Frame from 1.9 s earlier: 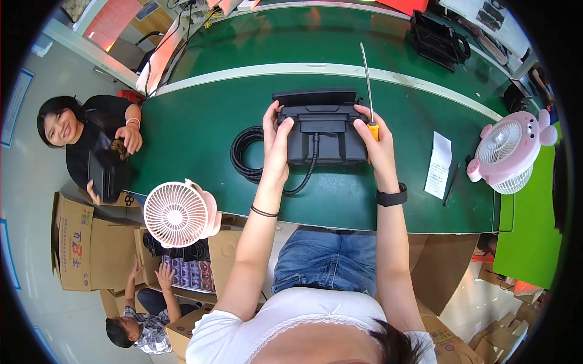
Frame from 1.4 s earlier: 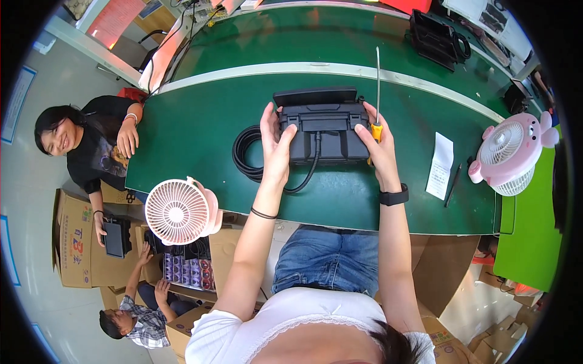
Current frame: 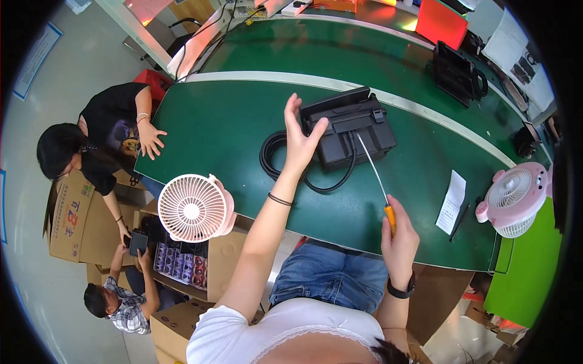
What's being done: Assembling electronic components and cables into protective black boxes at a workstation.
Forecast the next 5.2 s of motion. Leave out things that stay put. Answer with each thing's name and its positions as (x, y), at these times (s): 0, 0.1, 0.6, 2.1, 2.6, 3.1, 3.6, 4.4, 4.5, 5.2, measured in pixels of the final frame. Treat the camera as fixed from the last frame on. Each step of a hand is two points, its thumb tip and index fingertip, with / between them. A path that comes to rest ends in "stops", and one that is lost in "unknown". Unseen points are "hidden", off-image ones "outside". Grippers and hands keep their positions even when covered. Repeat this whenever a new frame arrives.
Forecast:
yellow-handled screwdriver: (383, 191) (382, 188) (379, 188) (378, 189) (379, 189) (377, 189) (376, 190) (356, 193) (354, 195) (429, 172)
black box with solar panel lid: (349, 130) (349, 127) (348, 127) (350, 129) (353, 128) (355, 128) (356, 128) (363, 131) (367, 132) (377, 190)
left hand: (326, 120)/(293, 92) (334, 128)/(297, 94) (340, 134)/(300, 92) (338, 134)/(302, 93) unknown
right hand: (389, 217)/(394, 198) (387, 212)/(390, 192) (384, 211)/(388, 191) (384, 211)/(387, 191) (383, 211)/(386, 191) (384, 211)/(385, 191) (377, 218)/(385, 196) (353, 220)/(359, 199) (350, 222)/(354, 203) (405, 173)/(413, 176)

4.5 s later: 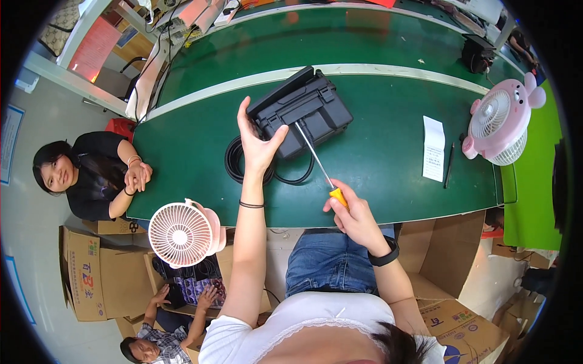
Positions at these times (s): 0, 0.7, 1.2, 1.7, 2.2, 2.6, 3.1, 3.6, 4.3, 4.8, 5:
yellow-handled screwdriver: (326, 176) (396, 127) (398, 137) (390, 137) (397, 140) stops
black box with solar panel lid: (301, 112) (319, 165) (319, 178) (244, 114) (179, 122) (154, 136) stops
neatly coiled black cable: (243, 161) (243, 161) (243, 161) (203, 152) (174, 174) (134, 196) stops
left hand: (289, 127)/(249, 96) (307, 212)/(293, 205) (314, 220)/(274, 181) (265, 148)/(204, 141) (206, 138)/(169, 158) (311, 117)/(307, 108) (368, 183)/(370, 182) (366, 181)/(367, 179) stops
right hand: (331, 203)/(330, 184) (371, 137)/(381, 136) (369, 150)/(382, 149) (372, 150)/(376, 154) (375, 150)/(380, 155) stops

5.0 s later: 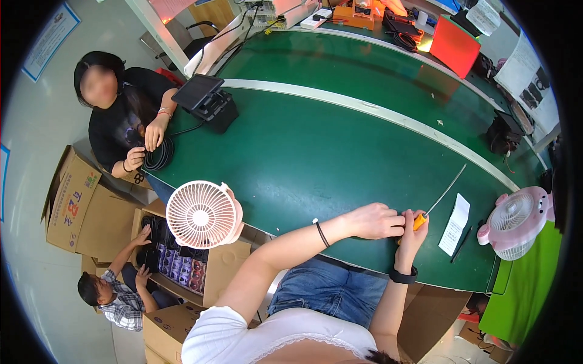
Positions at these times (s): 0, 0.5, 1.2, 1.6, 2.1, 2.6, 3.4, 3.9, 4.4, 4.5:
yellow-handled screwdriver: (433, 207) (430, 208) (426, 208) (480, 186) (506, 148) (504, 137) (493, 127) (459, 137) (398, 253) (391, 258)
black box with solar panel lid: (504, 134) (504, 134) (504, 134) (504, 134) (504, 134) (493, 117) (487, 115) (452, 116) (393, 211) (386, 218)
left hand: (392, 230)/(394, 229) (391, 230)/(393, 230) (387, 231)/(393, 230) (380, 234)/(392, 234) (339, 248)/(349, 240) (341, 252)/(351, 243) (344, 250)/(353, 243) (351, 234)/(356, 224) (357, 244)/(367, 218) (347, 246)/(358, 222)
right hand: (409, 210)/(413, 215) (408, 210)/(412, 216) (406, 209)/(408, 215) (472, 169)/(464, 169) (501, 133)/(500, 139) (496, 125)/(494, 134) (480, 129)/(491, 130) (439, 141)/(455, 141) (365, 249)/(386, 254) (360, 260)/(382, 262)

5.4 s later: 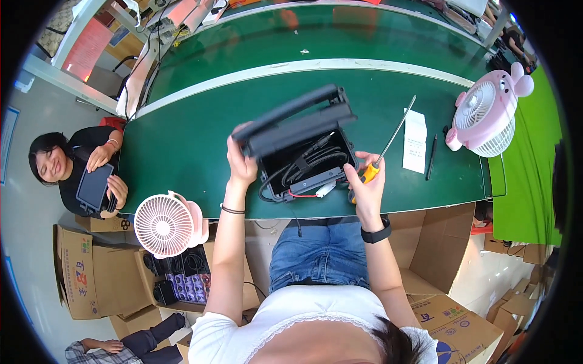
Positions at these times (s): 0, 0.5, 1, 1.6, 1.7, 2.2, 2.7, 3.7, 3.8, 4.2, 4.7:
yellow-handled screwdriver: (380, 157) (378, 164) (376, 170) (372, 160) (370, 156) (373, 158) (375, 158) (365, 159) (368, 156) (368, 151) (352, 82)
loosely bundled black cable: (308, 164) (322, 158) (224, 151) (219, 150) stops
red wire with white connector: (323, 190) (323, 190) (323, 190) (320, 193) (317, 193) (298, 157) (317, 173) (326, 164) (328, 163) (321, 160) (318, 161)
left hand: (253, 152)/(239, 126) (316, 170)/(313, 139) (232, 164)/(219, 150) (290, 200)/(306, 191) (292, 200)/(306, 191) (278, 160)/(278, 154) (323, 189)/(300, 174) (319, 199)/(313, 158) (321, 200)/(319, 157) (321, 197)/(313, 165) (315, 193)/(305, 180)
right hand: (345, 166)/(364, 162) (342, 174)/(361, 171) (342, 176)/(359, 173) (342, 175)/(359, 170) (343, 174)/(359, 168) (347, 176)/(363, 169) (348, 179)/(363, 171) (346, 184)/(363, 174) (346, 183)/(364, 173) (348, 183)/(361, 161) (336, 101)/(348, 99)

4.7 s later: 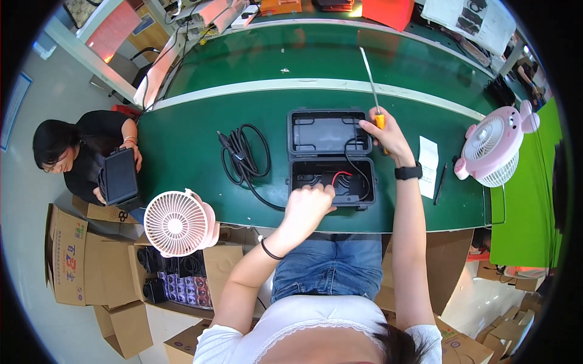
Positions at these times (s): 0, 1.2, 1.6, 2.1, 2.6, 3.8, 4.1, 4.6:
yellow-handled screwdriver: (377, 106) (388, 152) (383, 153) (385, 156) (396, 153) (392, 138) (386, 131) (384, 129)
black box with solar panel lid: (331, 158) (331, 160) (332, 156) (332, 157) (332, 152) (329, 151) (328, 143) (329, 140)
left hand: (331, 208)/(323, 195) (308, 184)/(285, 164) (305, 172)/(292, 165) (306, 158)/(291, 135) (306, 153)/(281, 123) (305, 155)/(282, 126) (305, 148)/(283, 123) (339, 149)/(345, 122)
right hand: (361, 123)/(372, 121) (363, 178)/(389, 167) (356, 181)/(383, 166) (358, 182)/(384, 168) (360, 168)/(388, 164) (363, 150)/(381, 148) (359, 147)/(377, 145) (356, 143)/(374, 142)

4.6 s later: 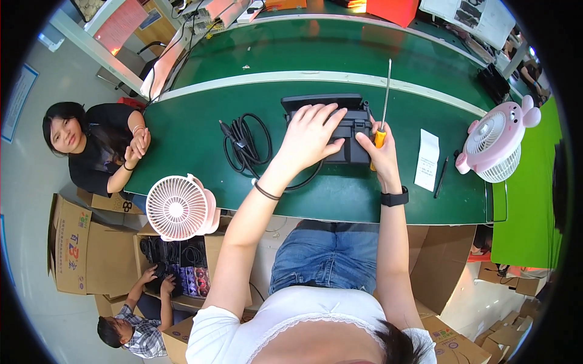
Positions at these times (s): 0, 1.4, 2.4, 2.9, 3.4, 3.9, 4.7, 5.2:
yellow-handled screwdriver: (383, 120) (372, 166) (350, 175) (352, 181) (349, 183) (333, 184) (337, 180) (336, 177)
black box with solar panel lid: (329, 130) (314, 129) stops
left hand: (339, 139)/(345, 112) (292, 120)/(282, 107) stops
right hand: (356, 134)/(374, 133) (374, 184)/(372, 171) (357, 193)/(358, 174) (357, 190)/(351, 176) (351, 203)/(350, 184) (335, 202)/(337, 180) (341, 201)/(343, 179) (347, 201)/(344, 176)

